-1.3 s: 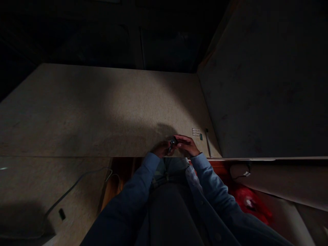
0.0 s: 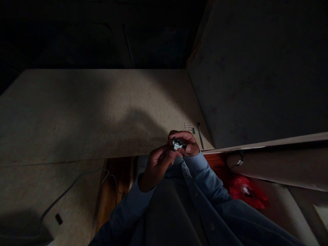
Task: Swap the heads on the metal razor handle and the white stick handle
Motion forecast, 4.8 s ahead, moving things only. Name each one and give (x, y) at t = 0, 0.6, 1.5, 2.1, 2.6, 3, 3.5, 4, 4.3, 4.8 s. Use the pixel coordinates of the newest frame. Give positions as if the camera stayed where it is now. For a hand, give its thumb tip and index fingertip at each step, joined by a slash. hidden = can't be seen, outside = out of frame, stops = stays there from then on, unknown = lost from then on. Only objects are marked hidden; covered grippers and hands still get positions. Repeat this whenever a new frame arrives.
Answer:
metal razor: (177, 144) (176, 145) (171, 142) (169, 139) (171, 139) (172, 139) (174, 140) (174, 143) stops
left hand: (173, 150)/(179, 156) (172, 151)/(178, 157) (167, 145)/(172, 154) (166, 138)/(171, 146) (167, 139)/(173, 147) (168, 140)/(174, 148) (170, 142)/(175, 148) (170, 144)/(177, 151) stops
right hand: (187, 150)/(171, 137) (186, 150)/(167, 139) (177, 150)/(167, 136) (173, 144)/(167, 133) (174, 145)/(169, 134) (176, 145)/(170, 134) (179, 145)/(171, 133) (179, 149)/(170, 137) stops

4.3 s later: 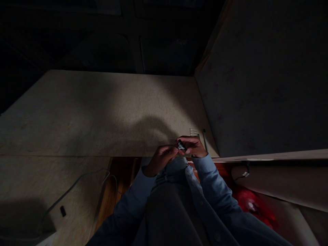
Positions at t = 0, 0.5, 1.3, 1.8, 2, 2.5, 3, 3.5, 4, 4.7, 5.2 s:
left hand: (177, 148)/(183, 155) (178, 148)/(181, 156) (176, 148)/(175, 157) (176, 148)/(175, 156) (176, 148)/(177, 156) (175, 148)/(175, 157) (175, 149)/(172, 157) (175, 149)/(173, 159) (175, 149)/(173, 159) (175, 151)/(177, 160) (174, 152)/(177, 159)

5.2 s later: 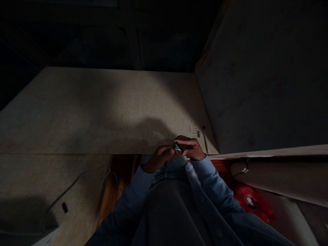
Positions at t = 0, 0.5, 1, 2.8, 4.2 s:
metal razor: (177, 148) (180, 147) (185, 144) (183, 131) (187, 130)
left hand: (174, 149)/(177, 156) (177, 148)/(178, 155) (181, 144)/(180, 152) (184, 129)/(183, 129) (191, 135)/(188, 128)
right hand: (183, 155)/(177, 142) (185, 153)/(179, 142) (188, 149)/(184, 139) (205, 140)/(202, 136) (201, 137)/(200, 133)

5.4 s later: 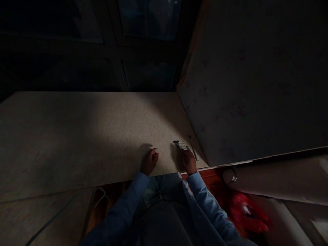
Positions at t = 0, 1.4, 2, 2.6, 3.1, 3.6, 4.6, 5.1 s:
left hand: (158, 154)/(158, 150) (154, 156)/(156, 154) (146, 159)/(148, 158) (146, 159)/(149, 157) (145, 158)/(148, 157) (143, 157)/(145, 156) (142, 157)/(146, 159) (143, 157)/(147, 158)
right hand: (182, 154)/(179, 151) (159, 158)/(157, 160) (157, 154)/(156, 158) (157, 154)/(156, 156) (156, 153)/(155, 156) (158, 153)/(156, 155) (161, 154)/(166, 164) (159, 155)/(166, 165)

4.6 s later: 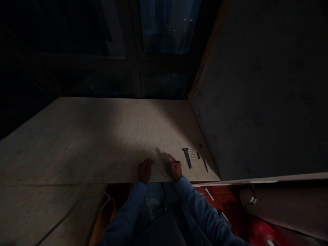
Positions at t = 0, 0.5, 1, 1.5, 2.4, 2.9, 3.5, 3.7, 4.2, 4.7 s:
metal razor: (188, 157) (188, 157) (188, 157) (188, 157) (188, 157) (182, 154) (154, 161) (150, 158) (147, 153) (146, 152)
left hand: (150, 160)/(154, 163) (152, 160)/(155, 162) (153, 160)/(155, 163) (153, 161)/(155, 164) (152, 160)/(154, 164) (153, 160)/(155, 164) (150, 160)/(154, 163) (146, 159)/(149, 157) (144, 161)/(146, 159) (147, 164)/(149, 162)
right hand: (169, 159)/(173, 171) (167, 160)/(173, 172) (166, 160)/(169, 172) (164, 164)/(166, 174) (194, 161)/(193, 160) (184, 160)/(184, 163) (156, 162)/(155, 166) (151, 160)/(151, 162) (146, 156)/(148, 160) (196, 156)/(195, 157)

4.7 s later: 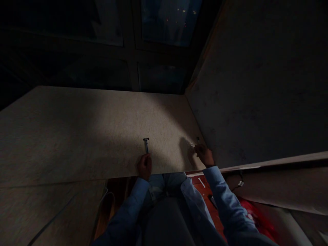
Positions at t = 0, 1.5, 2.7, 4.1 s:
clear ribbed cartridge tray: hidden (183, 148) (184, 150) (122, 152)
small dark green razor cartridge: hidden hidden (185, 148) (121, 150)
left hand: (149, 157)/(150, 155) (186, 152)/(186, 143) (185, 154)/(183, 145) (122, 153)/(119, 146)

